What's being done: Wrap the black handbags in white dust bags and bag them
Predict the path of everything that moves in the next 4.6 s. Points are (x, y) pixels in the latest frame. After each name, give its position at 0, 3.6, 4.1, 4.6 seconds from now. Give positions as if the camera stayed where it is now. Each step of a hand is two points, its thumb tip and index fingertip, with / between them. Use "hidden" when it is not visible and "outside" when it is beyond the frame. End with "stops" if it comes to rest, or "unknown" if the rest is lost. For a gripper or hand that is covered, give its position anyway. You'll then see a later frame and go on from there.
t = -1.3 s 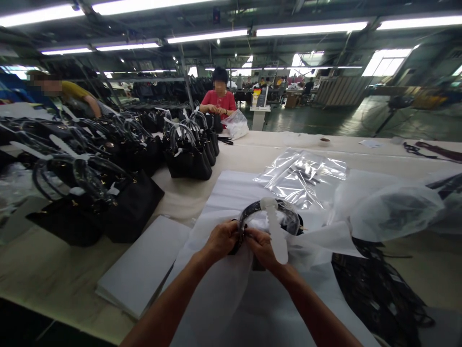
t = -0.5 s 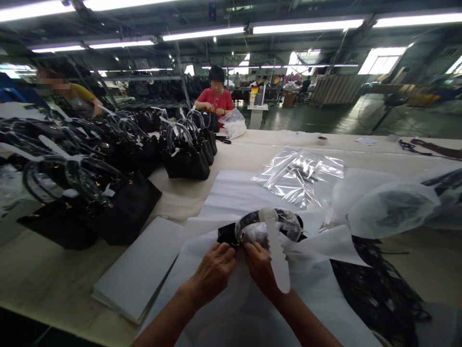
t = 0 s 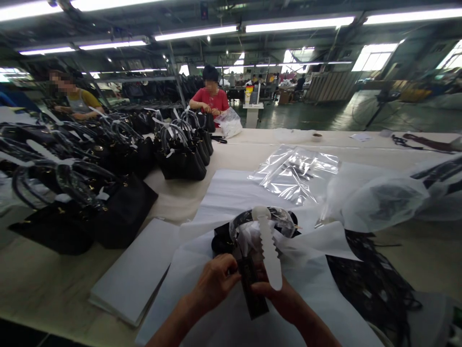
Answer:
black handbag: (251, 253) (244, 236) (242, 239) (257, 238)
white dust bag: (278, 270) (267, 246) (244, 227) (258, 230)
left hand: (238, 275)/(232, 277) (280, 214)/(262, 213) unknown
right hand: (252, 289)/(245, 269) (237, 274)/(231, 261) (259, 304)/(257, 289) (286, 283)/(279, 273)

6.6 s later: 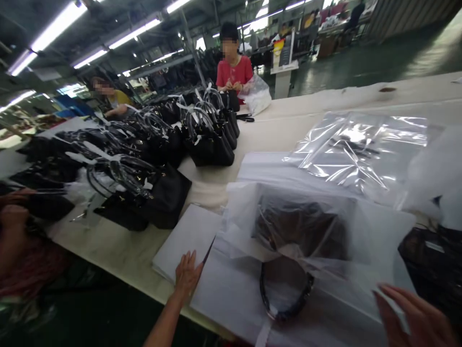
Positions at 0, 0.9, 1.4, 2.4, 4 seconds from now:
white paper sheet: (188, 246) (179, 229) (179, 226) (180, 175) (348, 165)
left hand: (197, 262)/(193, 253) (200, 269)/(201, 259) (193, 272)/(201, 262) (180, 226)/(180, 224) (314, 207)/(317, 193)
right hand: (378, 306)/(376, 289) (207, 253)/(210, 252) (202, 252)/(203, 251) (183, 222)/(191, 228) (314, 195)/(311, 188)

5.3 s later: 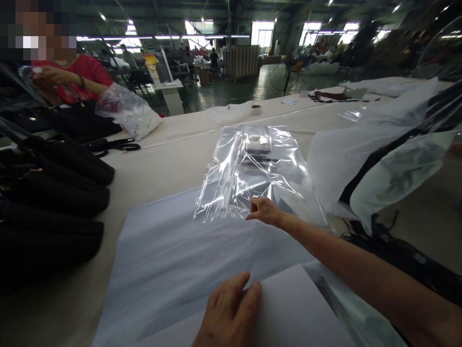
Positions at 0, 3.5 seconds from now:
white paper sheet: (282, 313) outside
clear plastic bag: (253, 175) (221, 240)
left hand: (251, 310)/(250, 269) outside
right hand: (248, 218)/(254, 214) (303, 263)/(304, 268)

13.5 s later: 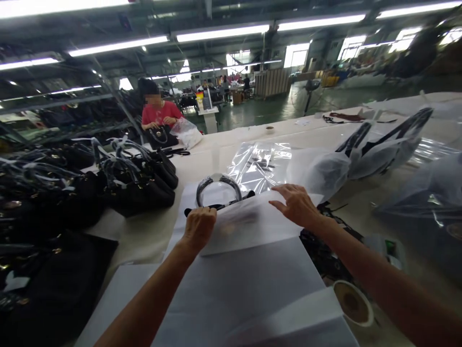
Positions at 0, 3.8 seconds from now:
black handbag: (224, 222) (231, 270)
white dust bag: (253, 224) (256, 282)
left hand: (207, 215)/(211, 218) (237, 270)/(245, 265)
right hand: (270, 200)/(270, 192) (229, 259)/(225, 261)

